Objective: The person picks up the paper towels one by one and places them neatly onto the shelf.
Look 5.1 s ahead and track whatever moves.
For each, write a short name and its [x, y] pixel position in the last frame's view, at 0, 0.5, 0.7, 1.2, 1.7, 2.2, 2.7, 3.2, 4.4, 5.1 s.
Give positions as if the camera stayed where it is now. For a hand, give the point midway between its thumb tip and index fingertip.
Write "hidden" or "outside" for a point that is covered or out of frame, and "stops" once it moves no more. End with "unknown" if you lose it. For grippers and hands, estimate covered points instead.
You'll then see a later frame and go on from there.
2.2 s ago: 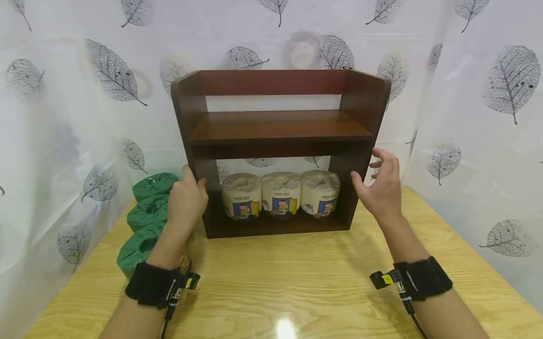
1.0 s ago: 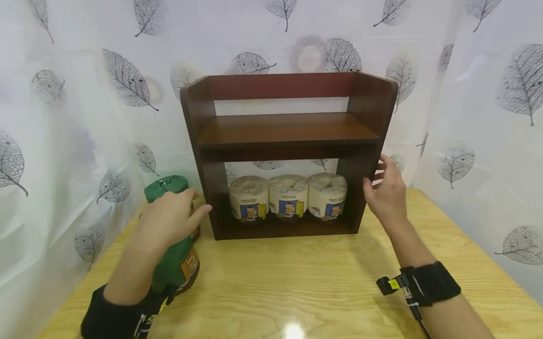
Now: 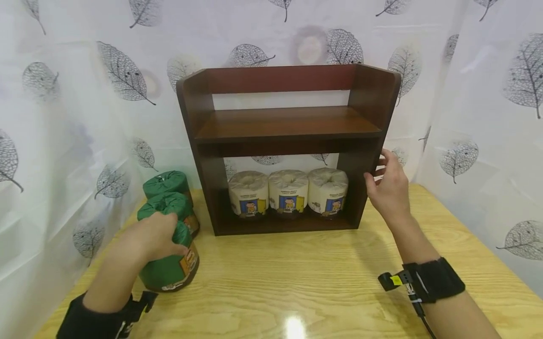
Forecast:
green-wrapped paper roll: [170, 258] [174, 258] [179, 256] [193, 250] [216, 245] [219, 241] [223, 245] [245, 245] [249, 164] [241, 98]
left hand: [181, 241] [188, 244] [197, 238] [197, 243] [219, 240] [216, 238] [221, 243] [239, 231] [242, 136] [248, 67]

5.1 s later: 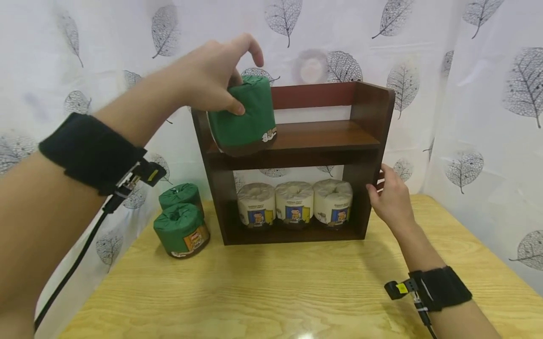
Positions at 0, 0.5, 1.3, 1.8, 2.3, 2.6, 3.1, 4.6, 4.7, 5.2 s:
left hand: [252, 89] [250, 95] [246, 95] [247, 85] [254, 94] [255, 92] [254, 93] [239, 95] [237, 94] [240, 83]

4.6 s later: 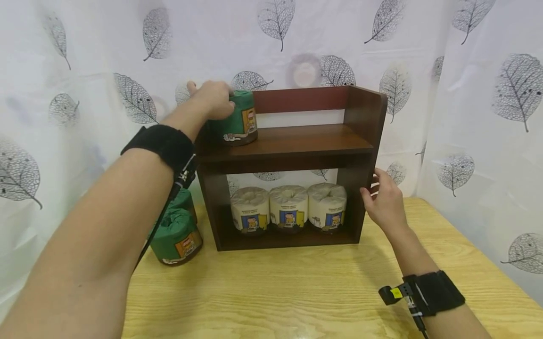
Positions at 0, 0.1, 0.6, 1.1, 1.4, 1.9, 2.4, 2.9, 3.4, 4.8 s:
left hand: [232, 97] [230, 97] [232, 86] [242, 91] [243, 99] [244, 101] [240, 102] [239, 100] [239, 90] [244, 112]

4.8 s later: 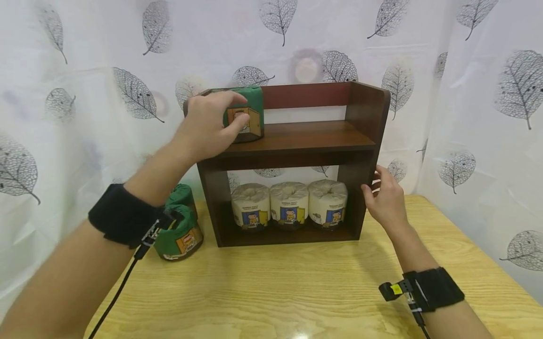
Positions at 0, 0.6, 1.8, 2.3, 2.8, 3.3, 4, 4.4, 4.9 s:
left hand: [247, 108] [238, 112] [197, 166] [197, 169] [190, 172] [187, 181] [185, 199] [185, 216] [184, 222]

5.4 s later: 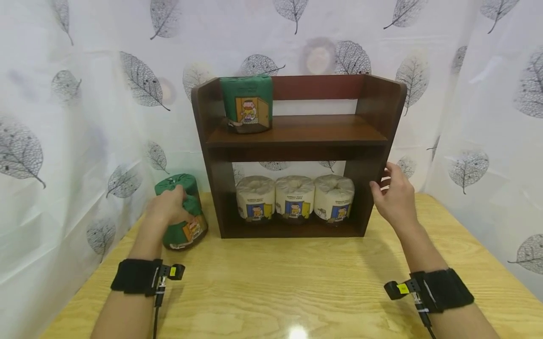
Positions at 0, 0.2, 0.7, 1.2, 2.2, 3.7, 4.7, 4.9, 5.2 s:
green-wrapped paper roll: [183, 222] [187, 219] [187, 210] [184, 191] [176, 162] [235, 125] [293, 88] [297, 89] [300, 98]
left hand: [190, 208] [191, 201] [192, 191] [184, 176] [178, 164] [238, 151] [297, 102] [302, 100] [308, 98]

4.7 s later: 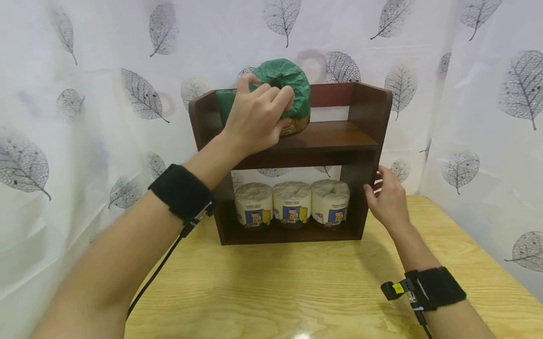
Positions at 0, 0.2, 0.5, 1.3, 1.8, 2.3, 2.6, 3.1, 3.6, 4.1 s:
green-wrapped paper roll: [281, 97] [286, 98] [290, 106] [289, 114] [289, 114] [290, 114] [290, 115] [288, 113] stops
left hand: [287, 110] [292, 108] [298, 106] [300, 94] [301, 96] [300, 95] [299, 100] [297, 99] [297, 93] [299, 87]

